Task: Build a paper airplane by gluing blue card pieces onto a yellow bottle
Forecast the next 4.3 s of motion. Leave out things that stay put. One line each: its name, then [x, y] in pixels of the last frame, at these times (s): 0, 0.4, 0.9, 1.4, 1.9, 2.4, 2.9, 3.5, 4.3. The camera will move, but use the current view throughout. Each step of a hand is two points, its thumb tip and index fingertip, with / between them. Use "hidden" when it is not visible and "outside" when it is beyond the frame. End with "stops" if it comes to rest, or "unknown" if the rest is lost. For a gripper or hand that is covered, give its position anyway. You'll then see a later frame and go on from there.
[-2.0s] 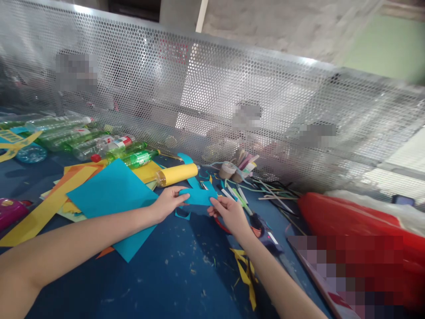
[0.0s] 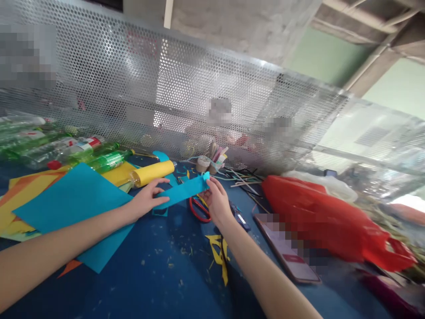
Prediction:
blue card strip with rounded end: [178, 193] [168, 207] [160, 202] [153, 190] [145, 176] [148, 194] stops
red and yellow scissors: [199, 203] [199, 203] [198, 201] [203, 183] [187, 198] [185, 201] stops
left hand: [171, 198]/[170, 181] [174, 202]/[179, 179] [167, 200]/[176, 185] [161, 190]/[170, 171] [153, 174]/[159, 154] [159, 189]/[169, 167] stops

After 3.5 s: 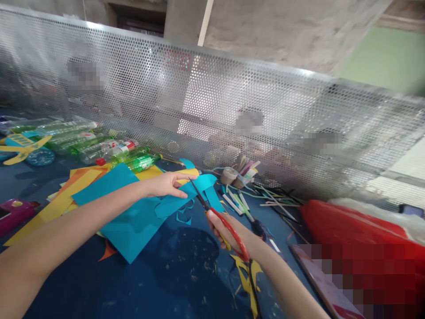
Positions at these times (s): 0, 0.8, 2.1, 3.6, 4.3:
blue card strip with rounded end: [176, 201] [175, 201] [169, 205] [171, 232] [173, 241]
short blue card offcut: hidden hidden [194, 187] [194, 187] [211, 215]
red and yellow scissors: [213, 213] [213, 212] [208, 213] [237, 204] [237, 208]
left hand: [188, 198]/[199, 178] [187, 197]/[198, 176] [183, 201]/[197, 182] [186, 232]/[208, 214] [190, 243]/[212, 218]
right hand: [206, 211]/[212, 231] [206, 211]/[214, 231] [203, 211]/[215, 232] [242, 210]/[244, 212] [214, 208]/[216, 198]

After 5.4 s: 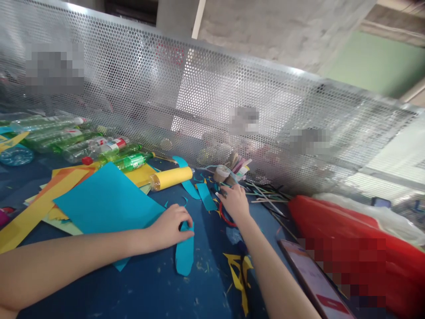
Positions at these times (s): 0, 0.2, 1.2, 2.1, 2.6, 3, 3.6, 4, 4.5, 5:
white marker pen: hidden [220, 196] [220, 190] [234, 187] [232, 188] [218, 208] [218, 207] [215, 210] [206, 218] [205, 218]
black marker cap: hidden hidden hidden hidden [214, 181] [198, 203] [199, 203] [194, 212] hidden hidden
left hand: [195, 235]/[191, 230] [194, 229]/[190, 229] [190, 230]/[193, 225] [186, 227]/[200, 215] [185, 213]/[195, 207] [180, 226]/[181, 221] [173, 187]/[179, 185] [194, 211]/[198, 201] [192, 220]/[192, 222] [193, 222]/[193, 224]
right hand: [221, 194]/[223, 190] [220, 194]/[221, 194] [217, 189]/[217, 189] [233, 179]/[233, 176] [232, 174]/[226, 182] [207, 199]/[207, 205] [208, 200]/[207, 204] [203, 201]/[207, 208] [196, 207]/[201, 216] [195, 209]/[202, 217]

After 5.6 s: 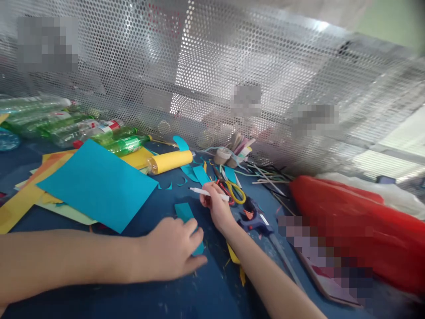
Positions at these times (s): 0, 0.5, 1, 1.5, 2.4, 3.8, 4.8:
white marker pen: [211, 194] [205, 201] [206, 200] [211, 196] [208, 200] [203, 202] [207, 200]
left hand: [204, 255]/[198, 230] [207, 274]/[200, 228] [206, 274]/[197, 231] [202, 296]/[204, 284] [203, 248]/[193, 218] [201, 251]/[194, 220] [201, 251]/[194, 220]
right hand: [206, 184]/[207, 192] [193, 193]/[200, 199] [194, 191]/[203, 200] [205, 183]/[207, 198] [195, 192]/[200, 198] [190, 196]/[199, 203] [197, 193]/[205, 200]

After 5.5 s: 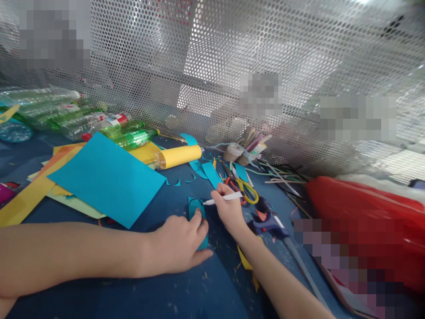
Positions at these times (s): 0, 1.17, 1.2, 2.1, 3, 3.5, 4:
white marker pen: [224, 198] [215, 199] [215, 199] [214, 200] [221, 191] [216, 191] [216, 191]
left hand: [211, 253]/[205, 222] [211, 255]/[205, 221] [211, 255]/[205, 221] [210, 254]/[205, 222] [195, 191]/[198, 185] [195, 189]/[197, 187] [196, 194]/[197, 190]
right hand: [213, 192]/[224, 198] [201, 190]/[210, 198] [200, 191]/[210, 199] [200, 191]/[209, 200] [219, 178]/[224, 191] [219, 178]/[215, 191] [216, 179]/[214, 190]

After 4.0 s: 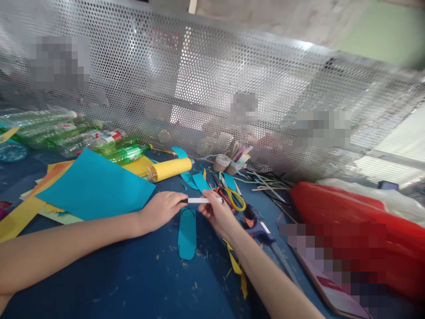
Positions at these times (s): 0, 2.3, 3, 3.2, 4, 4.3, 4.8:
blue card strip with rounded end: [187, 234] [183, 180] [179, 179] [178, 179] [179, 180] [177, 180] [172, 176]
red and yellow scissors: [226, 194] hidden [196, 187] stops
left hand: [186, 204]/[187, 201] [189, 162]/[189, 162] [187, 160]/[188, 162] stops

